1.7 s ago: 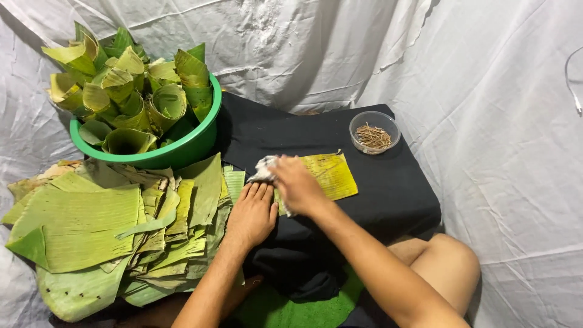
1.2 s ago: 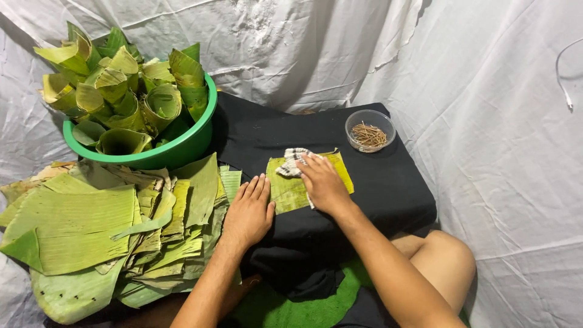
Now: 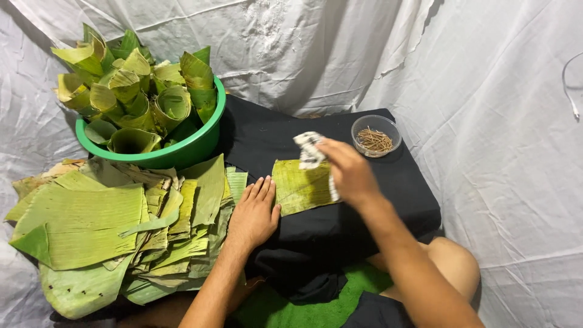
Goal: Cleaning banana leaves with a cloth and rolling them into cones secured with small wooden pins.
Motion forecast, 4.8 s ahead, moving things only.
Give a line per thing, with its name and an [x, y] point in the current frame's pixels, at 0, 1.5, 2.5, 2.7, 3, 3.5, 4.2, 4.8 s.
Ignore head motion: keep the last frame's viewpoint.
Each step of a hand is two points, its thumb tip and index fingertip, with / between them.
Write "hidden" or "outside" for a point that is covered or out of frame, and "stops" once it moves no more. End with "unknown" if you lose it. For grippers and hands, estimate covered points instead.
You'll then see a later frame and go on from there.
white checkered cloth: [311, 150] [336, 166] [267, 188] [272, 189] [294, 185] [337, 175] [347, 158] [266, 189]
left hand: [279, 205]/[272, 183] [279, 206]/[272, 183] [279, 211]/[269, 202] [279, 210]/[269, 199] [277, 207]/[271, 185] [279, 207]/[271, 184] [275, 209]/[272, 184] [276, 211]/[265, 210]
right hand: [336, 162]/[317, 149] [350, 177]/[340, 164] [282, 206]/[272, 190] [288, 205]/[277, 191] [313, 199]/[301, 185] [353, 191]/[344, 176] [361, 173]/[356, 155] [278, 210]/[273, 193]

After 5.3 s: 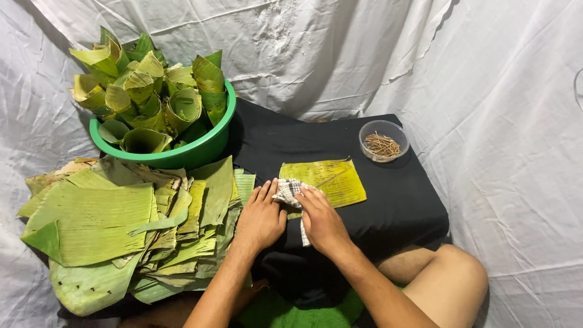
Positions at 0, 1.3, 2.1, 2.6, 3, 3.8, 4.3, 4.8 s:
white checkered cloth: [289, 192] [392, 160] [415, 186] stops
yellow-green banana leaf piece: [322, 184] [321, 187] [322, 184] [317, 183] [322, 179] [322, 196] [312, 190] [312, 188]
left hand: [282, 212]/[276, 194] [285, 210]/[279, 186] [299, 215]/[296, 179] [289, 210]/[300, 192] [289, 196]/[298, 176] [278, 187]/[279, 183] [297, 172]/[302, 172] [293, 163]/[294, 164]
right hand: [305, 211]/[296, 194] [411, 176]/[400, 160] [374, 188]/[366, 177] [360, 207]/[350, 190] [360, 188]/[355, 181] [345, 172]/[344, 156] [333, 152]/[324, 143] [328, 170]/[319, 163]

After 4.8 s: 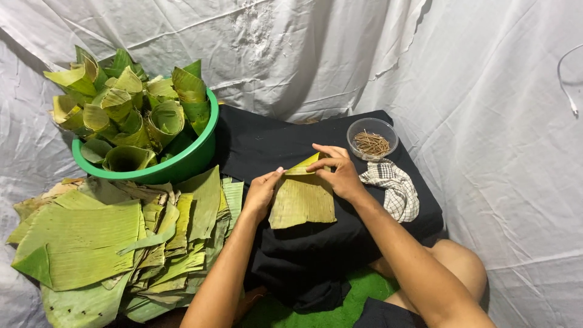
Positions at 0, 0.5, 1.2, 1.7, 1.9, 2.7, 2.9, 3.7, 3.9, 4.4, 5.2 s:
yellow-green banana leaf piece: [302, 194] [306, 188] [315, 198] [308, 193] [308, 195] [300, 170] [299, 170] [294, 165] [295, 170] [307, 166] [292, 180]
left hand: [282, 171]/[284, 171] [288, 175]/[285, 168] [293, 193]/[300, 177] [283, 177]/[292, 169] [288, 183]/[288, 175] [280, 185]/[276, 179] [284, 187]/[278, 182] [302, 195]/[295, 192] [311, 196]/[300, 189] [303, 199]/[299, 187] [282, 177]/[285, 182]
right hand: [317, 175]/[307, 169] [333, 166]/[330, 156] [324, 177]/[327, 172] [318, 187]/[316, 182] [315, 187]/[314, 182] [309, 205]/[308, 191] [304, 203]/[298, 188] [295, 195]/[305, 163] [296, 190]/[304, 163] [317, 176]/[317, 165] [296, 194]/[299, 173]

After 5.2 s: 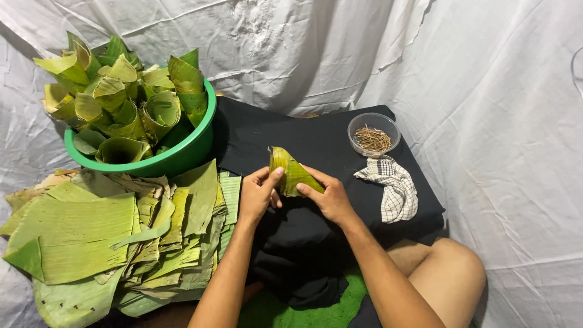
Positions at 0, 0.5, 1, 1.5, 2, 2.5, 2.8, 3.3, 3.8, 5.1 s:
yellow-green banana leaf piece: [291, 174] [285, 180] [290, 179] [290, 177] [292, 177] [294, 177] [302, 173] [366, 157] [366, 159] [359, 161]
left hand: [281, 172]/[283, 177] [268, 166]/[271, 188] [276, 171]/[280, 181] [292, 188]/[287, 182] [289, 186]/[285, 177] [292, 187]/[287, 179] [303, 182]/[297, 180] [363, 164]/[357, 163] [364, 166]/[358, 165] [359, 167]/[353, 171]
right hand: [295, 189]/[298, 168] [289, 199]/[289, 173] [294, 195]/[294, 174] [299, 191]/[298, 174] [303, 185]/[301, 171] [302, 187]/[302, 173] [311, 185]/[311, 171] [376, 166]/[381, 155] [380, 169]/[383, 159] [377, 136]/[377, 135]

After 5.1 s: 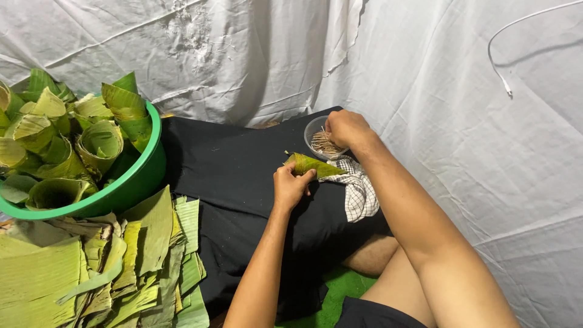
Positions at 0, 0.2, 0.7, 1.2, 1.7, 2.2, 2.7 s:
right hand: [331, 137]/[331, 136] [330, 132]/[329, 133] [321, 143]/[321, 145] [318, 147]/[320, 149] [314, 146]/[321, 148] [317, 137]/[322, 139] [324, 129]/[322, 129]

